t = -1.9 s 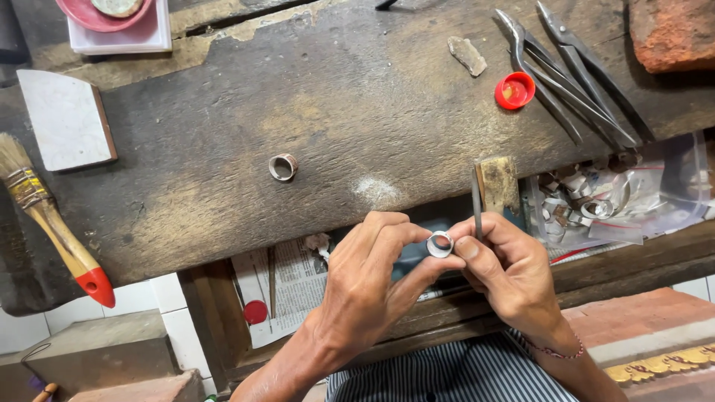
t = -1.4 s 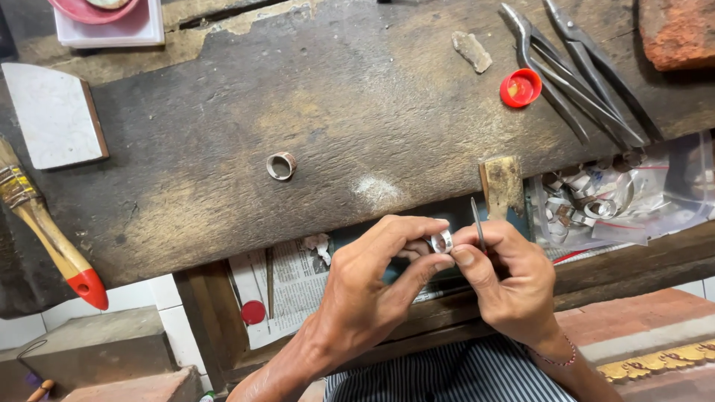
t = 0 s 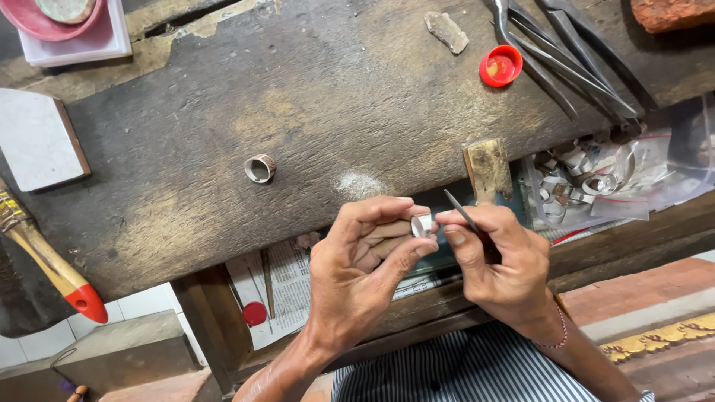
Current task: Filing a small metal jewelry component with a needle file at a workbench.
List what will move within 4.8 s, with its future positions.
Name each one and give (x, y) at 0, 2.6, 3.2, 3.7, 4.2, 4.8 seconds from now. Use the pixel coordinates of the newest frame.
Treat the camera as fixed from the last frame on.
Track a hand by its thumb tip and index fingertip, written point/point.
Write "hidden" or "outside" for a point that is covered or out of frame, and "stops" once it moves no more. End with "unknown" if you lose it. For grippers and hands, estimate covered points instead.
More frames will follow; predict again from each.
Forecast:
silver ring: (422, 226) (407, 221) (317, 210) (304, 212) (308, 205) (315, 210)
steel needle file: (464, 214) hidden (435, 227) (418, 232) (404, 241) (396, 247)
left hand: (426, 253)/(403, 211) (412, 245)/(400, 208) (330, 230)/(304, 194) (320, 229)/(295, 202) (324, 226)/(296, 193) (326, 227)/(305, 195)
right hand: (455, 230)/(449, 216) outside (440, 250)/(433, 216) (430, 255)/(420, 221) (421, 261)/(410, 229) (415, 265)/(403, 239)

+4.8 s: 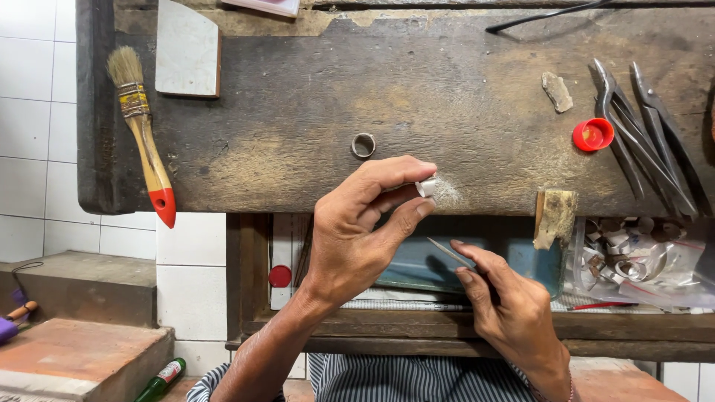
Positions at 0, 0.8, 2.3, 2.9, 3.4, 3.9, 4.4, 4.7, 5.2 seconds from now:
silver ring: (427, 188) (429, 189) (495, 249) (485, 246) (481, 244) (481, 247) (487, 251) (483, 251) (471, 225)
steel needle file: (451, 255) (443, 258) (539, 243) (526, 241) (517, 241) (512, 252) (525, 252) (521, 250) (484, 214)
left hand: (427, 206)/(427, 172) (431, 211)/(428, 172) (489, 265)/(491, 242) (487, 263)/(481, 231) (484, 264)/(476, 229) (488, 266)/(479, 234) (495, 276)/(487, 233) (493, 272)/(488, 236) (457, 212)/(462, 186)
right hand: (464, 275)/(460, 249) (458, 278)/(453, 252) (503, 254)/(507, 242) (499, 259)/(500, 241) (498, 261)/(498, 242) (499, 264)/(494, 254) (506, 265)/(499, 260) (499, 265)/(496, 259) (499, 265)/(503, 227)

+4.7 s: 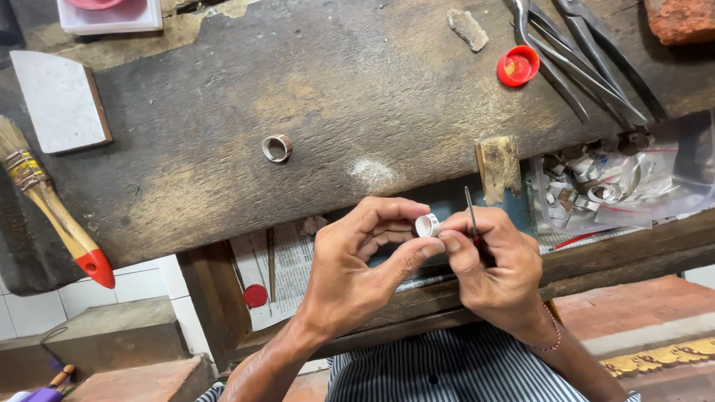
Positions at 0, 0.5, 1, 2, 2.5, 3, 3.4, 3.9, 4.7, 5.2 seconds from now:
silver ring: (427, 226) (404, 204) (378, 179) stops
steel needle file: (470, 212) (422, 185) (405, 186) (400, 195) (399, 190) (398, 192) (408, 200) (407, 199) (406, 195) (421, 182)
left hand: (435, 249)/(423, 212) (381, 196)/(374, 170) (381, 191)/(365, 170) (381, 185)/(367, 165) (380, 182)/(368, 165) (381, 184)/(368, 169) (379, 183)/(368, 168) (380, 187)/(371, 171) stops
right hand: (451, 234)/(448, 228) (450, 234)/(444, 194) (450, 233)/(434, 199) (451, 232)/(425, 206) (454, 227)/(425, 201) (455, 229)/(428, 203) (457, 232)/(429, 205) (461, 231)/(432, 206) (456, 225)/(432, 200) (466, 223)/(444, 193)

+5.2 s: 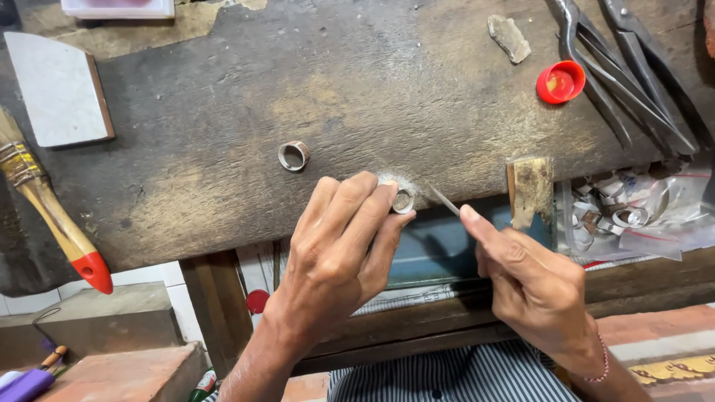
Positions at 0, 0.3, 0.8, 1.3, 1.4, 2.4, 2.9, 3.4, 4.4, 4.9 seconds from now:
steel needle file: (445, 201) (428, 214) (425, 216) (424, 219) (422, 215) (422, 208) (420, 205) (419, 202) (419, 212) (417, 212)
left hand: (405, 209)/(395, 196) (407, 208)/(396, 195) (406, 206)/(390, 223) (405, 209)/(389, 226) (406, 209)/(389, 228) (407, 208)/(388, 231) (408, 207)/(388, 232) (405, 212)/(397, 204) stops
right hand: (490, 247)/(469, 215) (473, 257)/(457, 225) (469, 259)/(449, 230) (468, 266)/(448, 235) (466, 271)/(448, 239) (464, 265)/(446, 231) (461, 256)/(443, 224) (458, 250)/(443, 218) (453, 260)/(438, 225) (449, 257)/(436, 224)

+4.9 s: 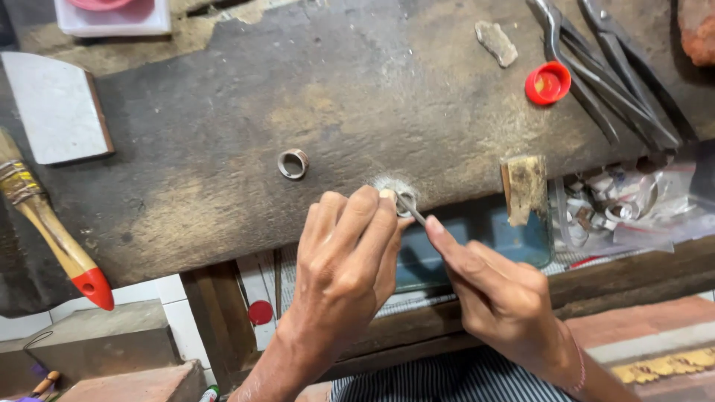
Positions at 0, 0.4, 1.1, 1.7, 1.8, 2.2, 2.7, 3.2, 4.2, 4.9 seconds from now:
silver ring: (404, 204) (405, 202) (404, 204) (405, 206) (404, 207) (462, 244) (465, 241) (462, 241) (458, 238) (422, 210)
steel needle file: (414, 213) (407, 202) (405, 201) (414, 186) (448, 187) (497, 224) (491, 225) (489, 224) (484, 224) (473, 200)
left hand: (404, 212)/(392, 204) (403, 212)/(391, 206) (402, 210)/(391, 211) (404, 216)/(392, 217) (405, 217)/(392, 215) (458, 265)/(455, 235) (464, 263)/(471, 238) (469, 268)/(472, 236) (469, 265)/(466, 226) (422, 220)/(417, 198)
right hand: (448, 257)/(433, 225) (448, 257)/(433, 223) (448, 253)/(433, 221) (452, 241)/(442, 201) (470, 240)/(466, 199) (478, 252)/(479, 227) (481, 252)/(477, 226) (482, 249)/(476, 228) (478, 246)/(475, 223) (494, 240)/(484, 196)

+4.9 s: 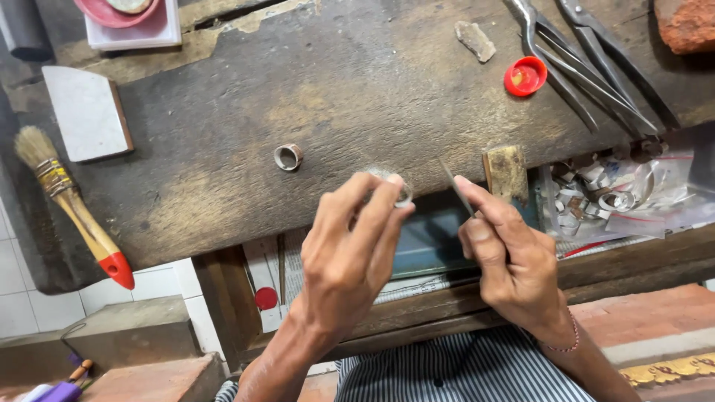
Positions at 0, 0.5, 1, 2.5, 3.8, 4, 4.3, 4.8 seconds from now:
steel needle file: (457, 189) (422, 197) (418, 203) stops
left hand: (404, 206)/(396, 184) (396, 200)/(388, 173) (399, 196)/(391, 173) (397, 190)/(392, 183) (398, 189)/(388, 198) (397, 190)/(388, 196) (399, 189)/(386, 196) (403, 193)/(385, 206)
right hand: (477, 225)/(468, 185) (459, 250)/(446, 212) (455, 247)/(439, 215) (462, 239)/(443, 208) (465, 234)/(445, 204) (465, 235)/(444, 207) (461, 238)/(443, 208) (459, 242)/(439, 210)

